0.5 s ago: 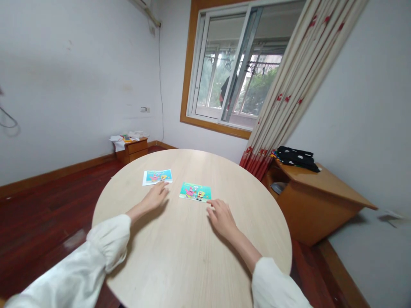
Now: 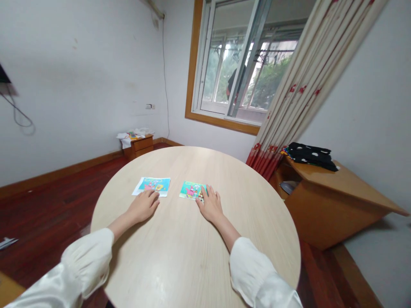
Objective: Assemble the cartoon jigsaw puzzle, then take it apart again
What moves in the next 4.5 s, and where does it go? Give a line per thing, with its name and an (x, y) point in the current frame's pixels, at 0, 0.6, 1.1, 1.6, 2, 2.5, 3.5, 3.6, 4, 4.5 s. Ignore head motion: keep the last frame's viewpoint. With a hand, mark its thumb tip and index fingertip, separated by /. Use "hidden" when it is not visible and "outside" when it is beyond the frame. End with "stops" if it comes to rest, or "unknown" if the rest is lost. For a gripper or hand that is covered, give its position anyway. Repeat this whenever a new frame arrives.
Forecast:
left hand: (158, 201)/(160, 198) (189, 194)/(188, 186) (191, 188)/(192, 184) (183, 180)/(184, 180) (178, 179)/(180, 179) (182, 182)/(184, 181) (177, 180)/(188, 182) stops
right hand: (197, 198)/(202, 188) (196, 199)/(201, 188) (213, 193)/(214, 189) stops

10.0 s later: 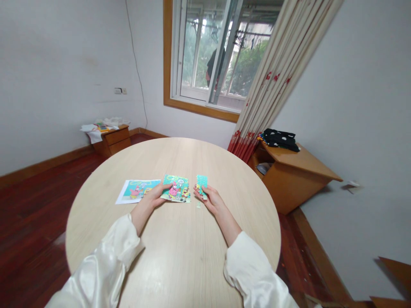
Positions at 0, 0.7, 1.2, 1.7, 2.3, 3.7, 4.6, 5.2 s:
cartoon jigsaw puzzle: (179, 189) (178, 189) (173, 192) (169, 191) (170, 194) stops

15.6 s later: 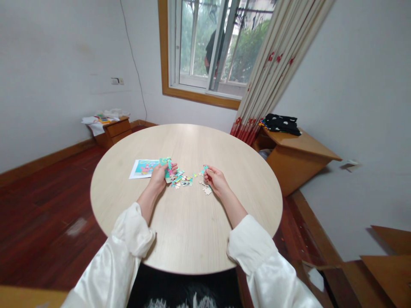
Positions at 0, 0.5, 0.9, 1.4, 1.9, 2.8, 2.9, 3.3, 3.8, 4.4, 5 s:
right hand: (203, 169)/(204, 166) (203, 170)/(203, 166) (202, 169)/(204, 169) (205, 169)/(205, 169) (204, 169)/(205, 170) (199, 170)/(202, 171) (200, 169)/(203, 172) (199, 170)/(200, 169) (198, 171)/(201, 174) (197, 171)/(200, 174) (189, 176)/(190, 178)

